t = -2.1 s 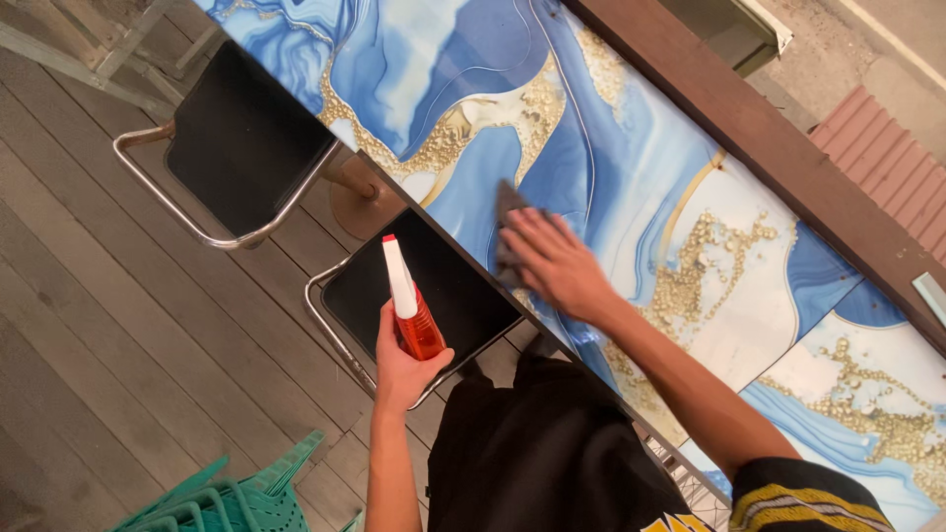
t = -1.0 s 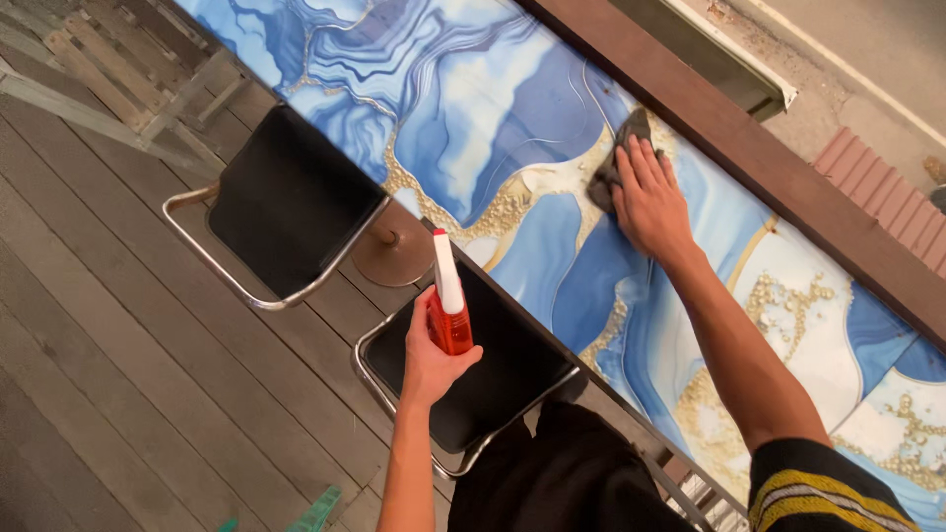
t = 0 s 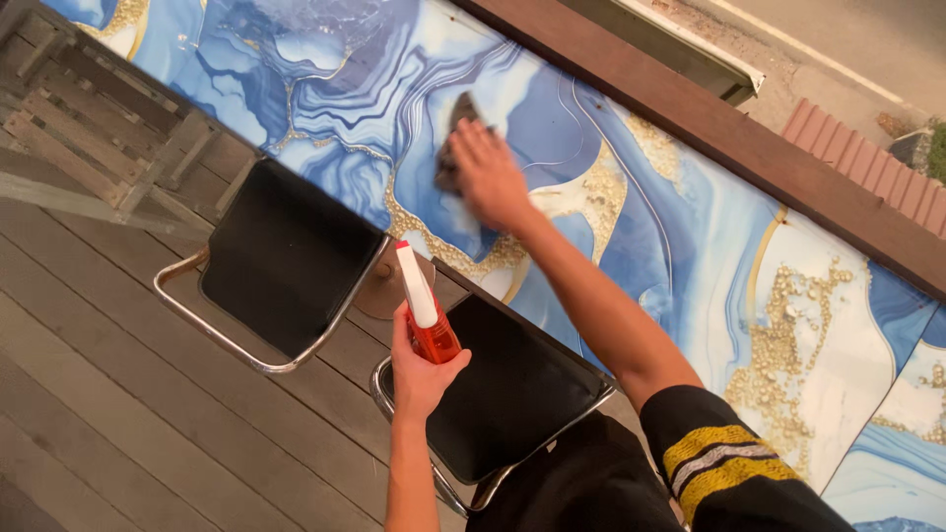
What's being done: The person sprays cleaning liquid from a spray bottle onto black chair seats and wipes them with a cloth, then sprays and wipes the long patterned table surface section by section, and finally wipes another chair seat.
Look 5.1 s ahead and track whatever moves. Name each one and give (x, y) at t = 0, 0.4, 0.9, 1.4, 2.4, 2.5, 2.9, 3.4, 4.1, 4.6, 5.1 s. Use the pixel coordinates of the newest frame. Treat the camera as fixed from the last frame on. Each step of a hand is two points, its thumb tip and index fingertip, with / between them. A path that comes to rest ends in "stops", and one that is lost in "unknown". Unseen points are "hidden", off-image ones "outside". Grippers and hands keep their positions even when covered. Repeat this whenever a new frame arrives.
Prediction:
red spray bottle with white nozzle: (429, 319) (422, 311) (392, 320) (387, 321) (484, 378) (529, 404) (633, 493) (664, 523) (715, 403) (710, 438) (710, 438)
dark grey cloth: (460, 145) (572, 168) (395, 222) (469, 235) (585, 339) (637, 377) (798, 492) (865, 514) (751, 447) stops
left hand: (469, 351)/(421, 295) (458, 345)/(411, 290) (435, 347)/(387, 298) (432, 351)/(385, 301) (504, 412)/(477, 347) (536, 437)/(516, 370) (614, 513)/(614, 438) (636, 530)/(641, 455) (692, 413)/(708, 361) outside/(650, 526) (549, 510)/(547, 489)
right hand: (462, 175)/(455, 133) (575, 198)/(571, 158) (413, 248)/(393, 215) (491, 267)/(467, 234) (577, 376)/(566, 335) (632, 416)/(618, 374) (761, 510)/(774, 475) (820, 509)/(865, 484) (715, 506)/(727, 480) outside outside

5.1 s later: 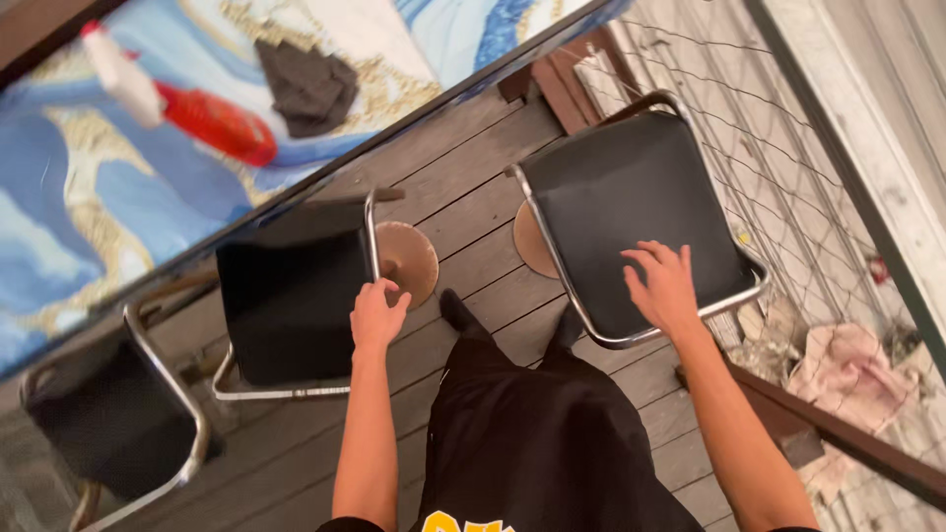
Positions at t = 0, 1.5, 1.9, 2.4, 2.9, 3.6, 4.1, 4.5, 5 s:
black bar stool with chrome frame: (636, 219) (636, 219) (600, 215) (599, 214) (559, 208) (486, 163) (489, 162) (501, 169) (500, 167)
left hand: (409, 295)/(395, 288) (483, 309)/(473, 299) (655, 352)/(643, 326) (655, 340)/(626, 342) (619, 330)/(595, 333) (507, 270)/(498, 271) (512, 266)/(501, 265) (523, 272)/(514, 270) (524, 273)/(511, 273)
right hand: (628, 271)/(627, 255) (564, 246)/(560, 236) (687, 338)/(683, 306) (681, 318)/(701, 301) (651, 298)/(660, 286) (555, 246)/(559, 229) (562, 247)/(567, 228) (569, 249)/(575, 231) (568, 256)/(582, 231)

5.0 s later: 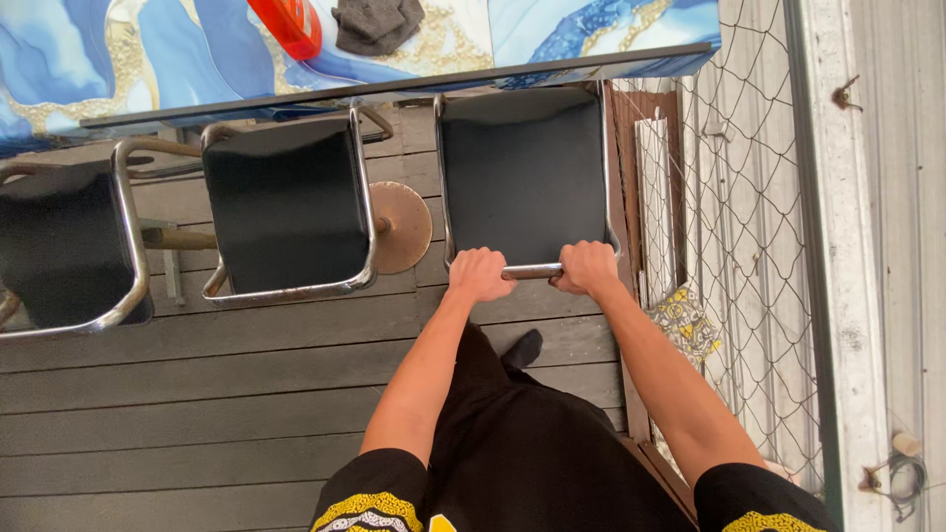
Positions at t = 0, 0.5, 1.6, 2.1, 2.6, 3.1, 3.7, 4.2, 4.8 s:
red spray bottle with white nozzle: (287, 22) (287, 22) (298, 81) (493, 250) (523, 312) (572, 327) (599, 329) (593, 320) (587, 291)
black bar stool with chrome frame: (525, 177) (518, 182) (494, 164) (494, 164) (505, 171) stops
left hand: (505, 281)/(494, 277) (392, 195)/(378, 188) (328, 108)/(311, 77) (474, 285)/(480, 242) (439, 239)/(416, 201) (435, 237)/(410, 195) (433, 235)/(411, 195) (433, 238)/(411, 198) (435, 244)/(417, 206)
right hand: (551, 283)/(573, 267) (493, 289)/(532, 281) (403, 165)/(426, 135) (477, 215)/(514, 175) (497, 290)/(508, 272) (555, 296)/(569, 288) (591, 298)/(607, 285) (571, 296)/(586, 278) (570, 260)/(588, 245)

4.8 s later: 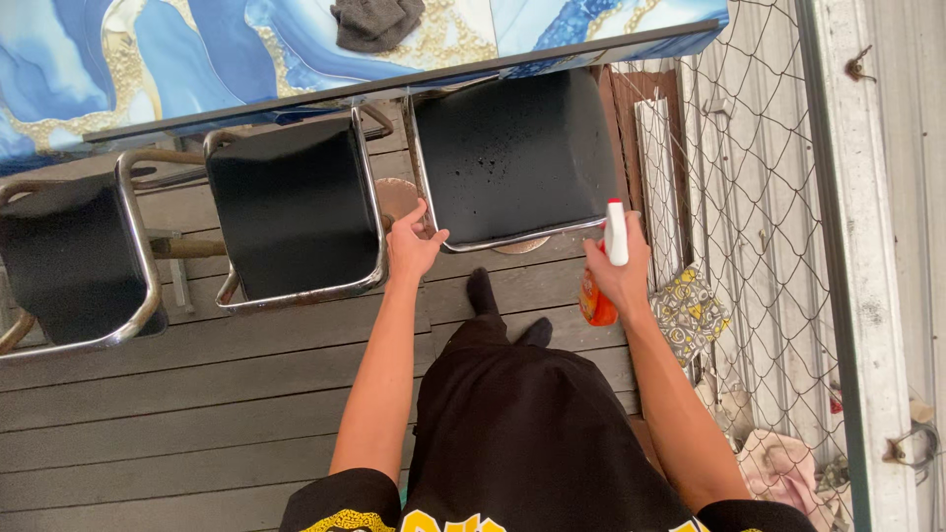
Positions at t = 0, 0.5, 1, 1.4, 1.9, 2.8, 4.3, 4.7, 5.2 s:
red spray bottle with white nozzle: (605, 273) (626, 266) (561, 235) (580, 238) (621, 263) (677, 320) (280, 60) (283, 5) (277, 15)
dark grey cloth: (377, 21) (377, 21) (377, 21) (377, 21) (377, 21) (377, 21) (387, 15) (538, 174) (548, 125)
left hand: (445, 235)/(425, 198) (440, 214)/(430, 206) (441, 208)/(432, 202) (440, 204)/(434, 197) (434, 201)/(426, 190) (433, 202)/(425, 192) (304, 54)/(259, 8) (317, 4)/outside (425, 169)/(417, 161)
right hand: (585, 243)/(603, 227) (593, 239)/(610, 223) (526, 221)/(535, 198) (536, 226)/(539, 197) (582, 256)/(583, 228) (647, 288)/(663, 271) (390, 55)/(386, 25) (538, 176)/(546, 161) (519, 123)/(543, 90)

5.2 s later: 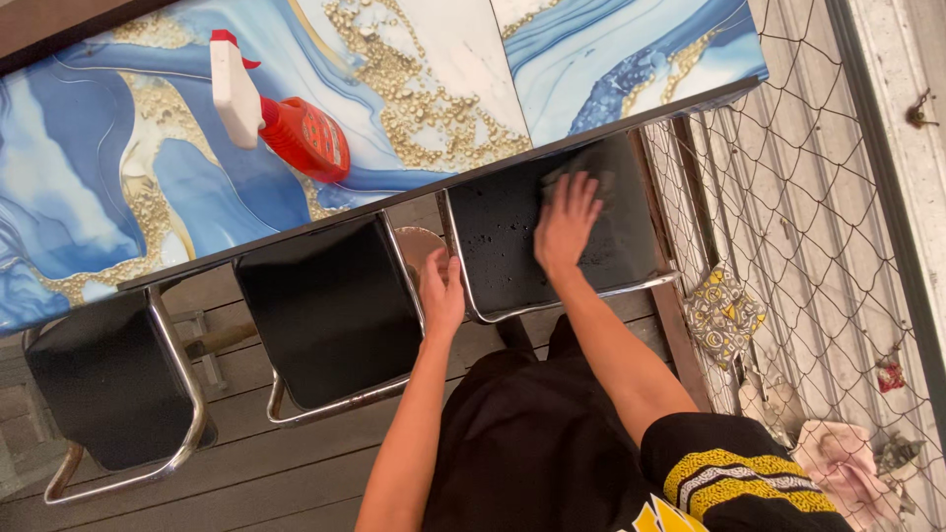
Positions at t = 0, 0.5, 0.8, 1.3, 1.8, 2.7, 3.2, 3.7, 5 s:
dark grey cloth: (573, 192) (587, 187) (497, 183) (586, 170) (463, 205) (474, 216) (592, 272) (534, 243) (612, 158)
right hand: (545, 197)/(566, 162) (586, 223)/(578, 186) (472, 186)/(469, 160) (577, 189)/(572, 154) (450, 243)/(434, 221) (464, 259)/(451, 232) (618, 299)/(595, 289) (527, 272)/(518, 249) (619, 155)/(622, 133)

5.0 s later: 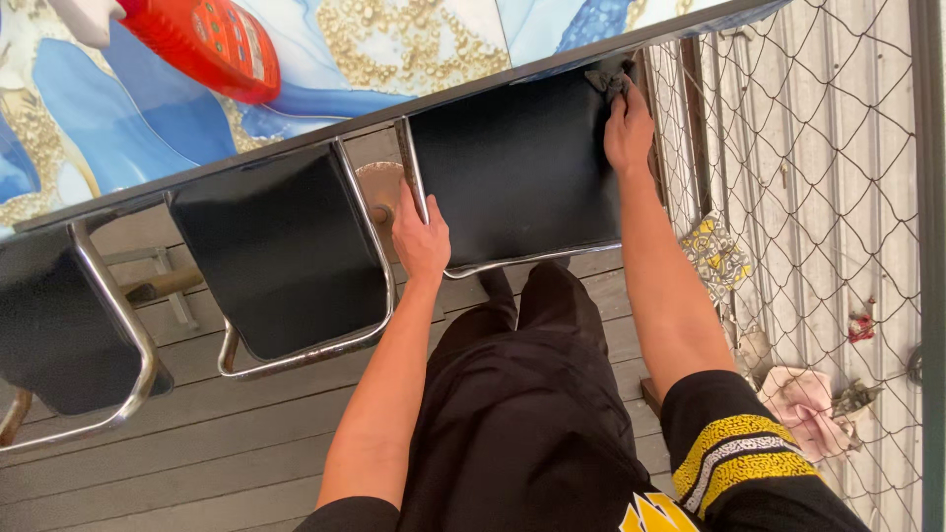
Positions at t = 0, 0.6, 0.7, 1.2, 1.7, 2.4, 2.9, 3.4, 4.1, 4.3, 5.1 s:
dark grey cloth: (610, 83) (645, 114) (640, 67) (579, 131) (580, 81) (638, 162) (602, 221) (630, 93) (590, 166) (587, 105) (612, 190)
black bar stool with chrome frame: (517, 170) (530, 166) (519, 166) (534, 166) (530, 166) (527, 170) (535, 168) (534, 173) (538, 166) (538, 165) (546, 168)
left hand: (430, 198)/(404, 174) (438, 195)/(408, 170) (434, 200)/(404, 176) (434, 204)/(405, 180) (433, 200)/(405, 179) (433, 201)/(405, 178) (433, 199)/(407, 175) (434, 198)/(407, 172) (437, 196)/(414, 178) (435, 194)/(413, 178) (472, 218)/(479, 200)
right hand: (618, 79)/(625, 51) (648, 98)/(650, 87) (636, 53)/(650, 30) (569, 155)/(569, 118) (553, 76)/(556, 54) (631, 182)/(632, 179) (609, 251)/(610, 216) (608, 93)/(634, 70) (592, 195)/(591, 163) (562, 125)/(571, 88) (600, 216)/(622, 185)

